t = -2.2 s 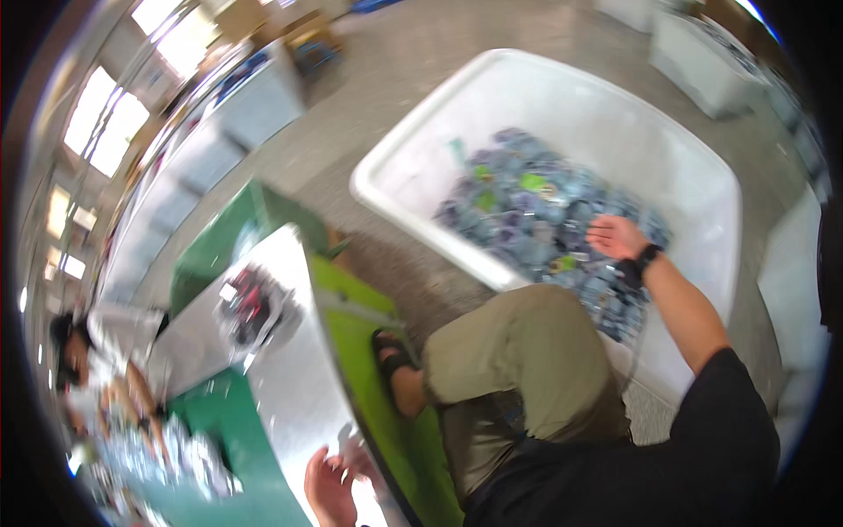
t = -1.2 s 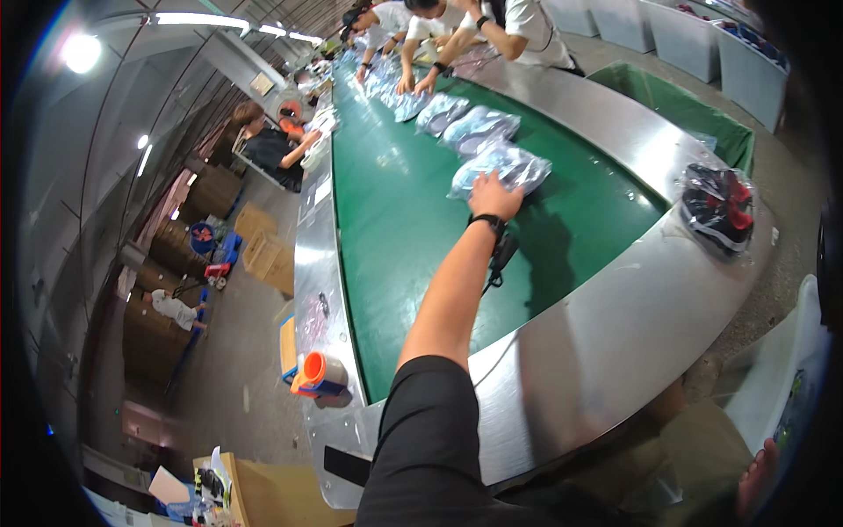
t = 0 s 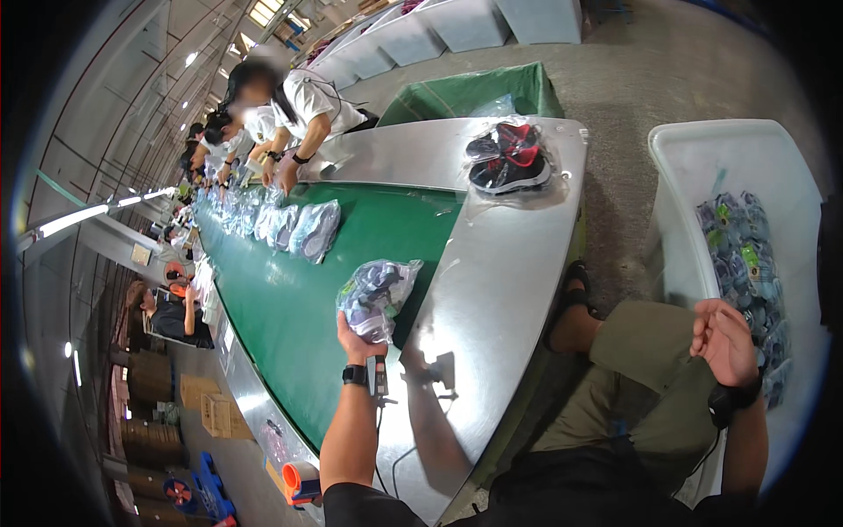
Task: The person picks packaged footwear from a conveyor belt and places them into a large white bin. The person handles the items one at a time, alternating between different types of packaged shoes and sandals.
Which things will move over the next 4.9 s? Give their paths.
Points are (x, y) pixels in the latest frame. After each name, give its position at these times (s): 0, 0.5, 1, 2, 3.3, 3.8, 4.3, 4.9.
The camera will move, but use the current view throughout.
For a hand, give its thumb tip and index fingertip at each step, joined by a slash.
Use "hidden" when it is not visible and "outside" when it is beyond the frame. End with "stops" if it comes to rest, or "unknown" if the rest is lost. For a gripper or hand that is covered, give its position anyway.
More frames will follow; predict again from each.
bagged pair of blue and purple sandals: (377, 296) (541, 377) (737, 394) hidden hidden hidden hidden hidden
left hand: (340, 309)/(362, 297) (454, 338)/(495, 335) (583, 333)/(614, 341) (522, 323)/(534, 318) (513, 307)/(540, 298) (513, 307)/(539, 299) unknown
right hand: (721, 312)/(702, 306) (692, 335)/(656, 334) (753, 372)/(743, 349) (747, 289)/(724, 292) (677, 296)/(663, 303) stops

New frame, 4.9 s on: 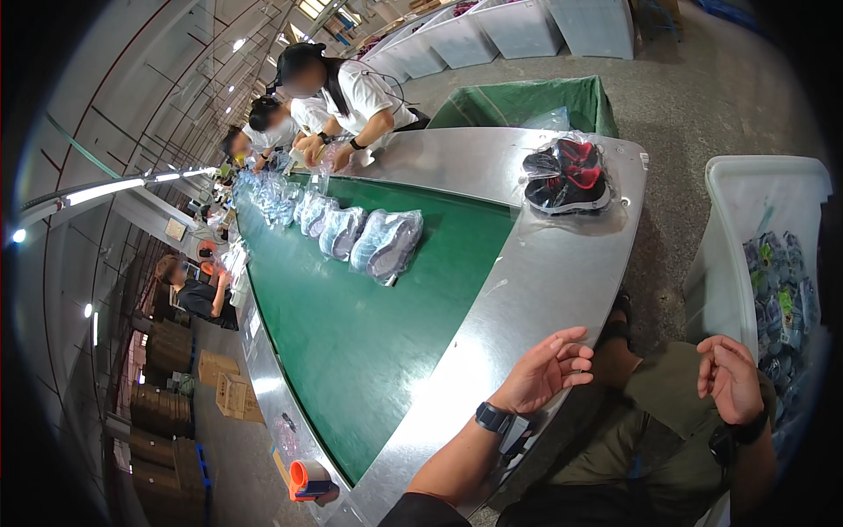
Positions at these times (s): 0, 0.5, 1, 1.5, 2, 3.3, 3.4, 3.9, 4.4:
bagged pair of blue and purple sandals: (390, 245) (390, 245) (390, 245) (390, 245) (390, 245) (429, 279) (447, 284) (647, 475) hidden
left hand: (558, 338)/(584, 331) (545, 344)/(571, 335) (521, 333)/(548, 322) (538, 326)/(563, 319) (452, 281)/(438, 266) (380, 291)/(407, 279) (392, 304)/(420, 287) (589, 407)/(604, 398) (588, 381)/(612, 377)
right hand: (721, 345)/(706, 350) (715, 352)/(698, 353) (692, 349)/(671, 356) (692, 348)/(675, 353) (699, 368)/(687, 363) (698, 366)/(685, 363) (694, 362)/(681, 359) (680, 485)/(659, 437) unknown

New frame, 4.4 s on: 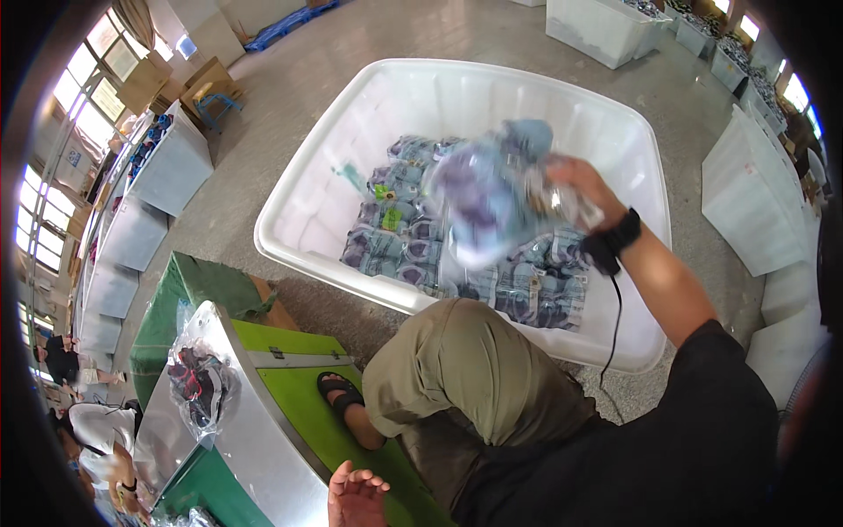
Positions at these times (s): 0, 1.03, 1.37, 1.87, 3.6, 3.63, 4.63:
bagged pair of blue and purple sandals: (501, 195) hidden hidden hidden (514, 170) stops
bagged pair of blue and purple sandals: outside outside outside (210, 525) (290, 452) (291, 452) (424, 515)
left hand: (327, 493)/(346, 461) (270, 516)/(270, 508) outside (249, 526)/outside (269, 459)/(294, 432) (271, 456)/(297, 429) (339, 489)/(382, 460)
right hand: (553, 174)/(532, 169) (398, 345)/(389, 365) (384, 352)/(379, 367) (385, 370)/(376, 381) (358, 385)/(357, 392) (358, 385)/(357, 392) (409, 466)/(407, 467)

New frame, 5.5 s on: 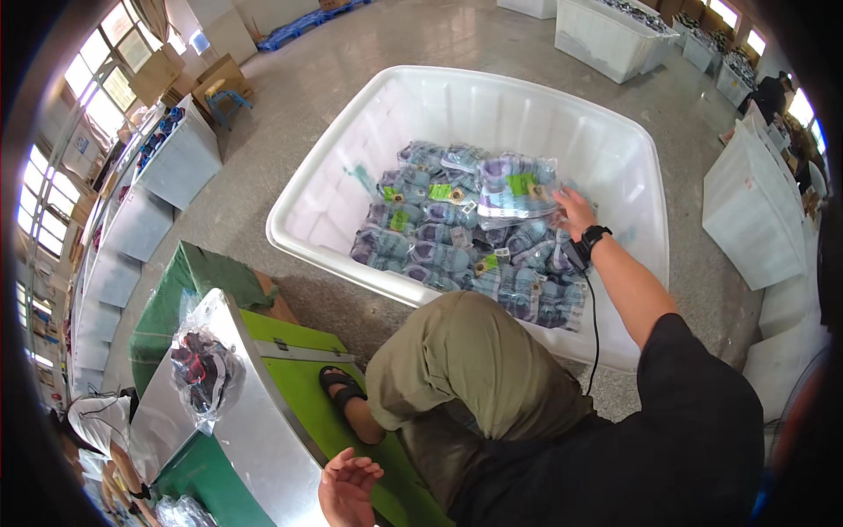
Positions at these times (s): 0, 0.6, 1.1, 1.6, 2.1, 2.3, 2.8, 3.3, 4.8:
bagged pair of blue and purple sandals: (516, 191) hidden hidden hidden hidden hidden hidden hidden (504, 219)
bagged pair of blue and purple sandals: (184, 513) (184, 513) (184, 513) (197, 519) (203, 514) (207, 517) outside outside (344, 452)
left hand: (321, 473)/(350, 452) (322, 488)/(337, 471) (268, 512)/(277, 499) (214, 514)/(217, 516) (226, 512)/(211, 520) (235, 515)/(216, 522) outside outside (340, 505)/(340, 459)
right hand: (560, 194)/(558, 198) (502, 231)/(480, 245) (369, 339)/(362, 356) (371, 321)/(370, 338) (372, 333)/(370, 347) (372, 337)/(369, 350) (374, 348)/(367, 362) (371, 351)/(366, 363) (361, 390)/(343, 394)

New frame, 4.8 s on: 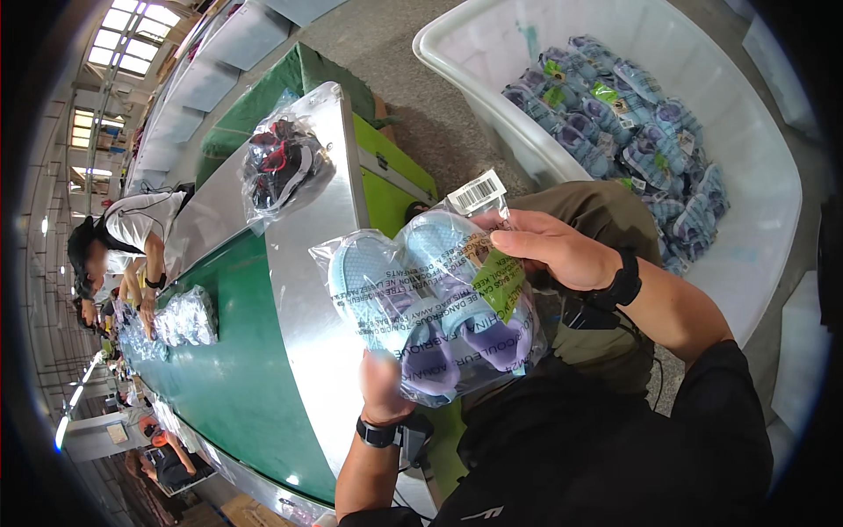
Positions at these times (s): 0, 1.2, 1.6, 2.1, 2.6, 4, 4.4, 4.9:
bagged pair of blue and purple sandals: (435, 303) (459, 360) (545, 345) (676, 147) (673, 146) hidden hidden hidden
bagged pair of blue and purple sandals: (194, 316) (194, 316) (194, 316) (194, 316) (194, 316) (236, 308) (268, 345) (264, 338)
left hand: (384, 365)/(403, 308) (351, 353)/(401, 319) (380, 358)/(434, 316) (354, 325)/(399, 292) (343, 337)/(369, 312) (244, 327)/(229, 329) (229, 389)/(248, 359) (231, 366)/(244, 348)
right hand: (495, 235)/(458, 232) (492, 225)/(467, 271) (594, 335)/(554, 284) (709, 177)/(698, 165) (690, 184)/(673, 179) (493, 245)/(469, 239) stops

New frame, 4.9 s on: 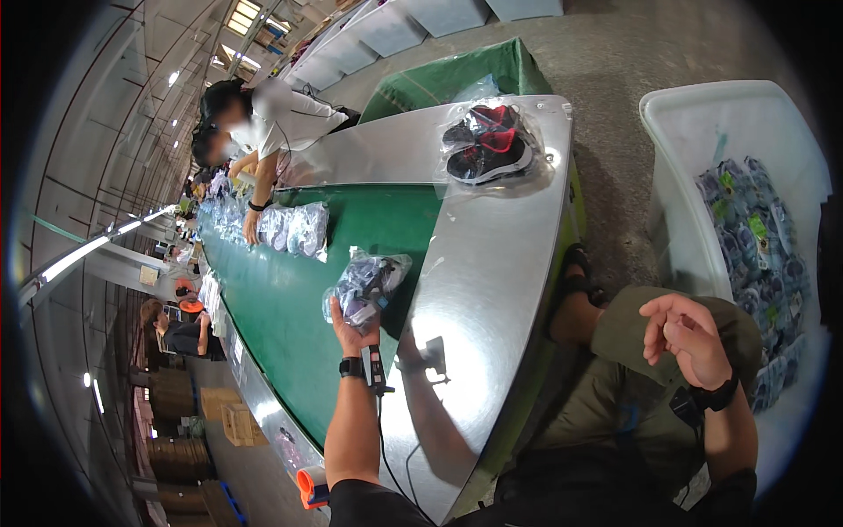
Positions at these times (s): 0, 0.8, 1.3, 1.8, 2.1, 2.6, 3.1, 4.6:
bagged pair of blue and purple sandals: (366, 286) (590, 324) (581, 335) (577, 338) (582, 332) (578, 328) (429, 224) (409, 151)
bagged pair of blue and purple sandals: (308, 229) (308, 229) (308, 229) (308, 229) (308, 229) (308, 229) (308, 229) (339, 233)
left hand: (331, 297)/(350, 287) (476, 334)/(528, 317) (470, 325)/(519, 311) (470, 328)/(524, 314) (476, 330)/(530, 320) (524, 351)/(511, 303) (390, 250)/(412, 238) (358, 251)/(335, 243)
right hand: (669, 326)/(648, 312) (622, 382)/(617, 308) (632, 378)/(612, 315) (634, 373)/(611, 318) (636, 364)/(614, 313) (632, 381)/(618, 316) (632, 376)/(618, 320) (626, 391)/(615, 343)

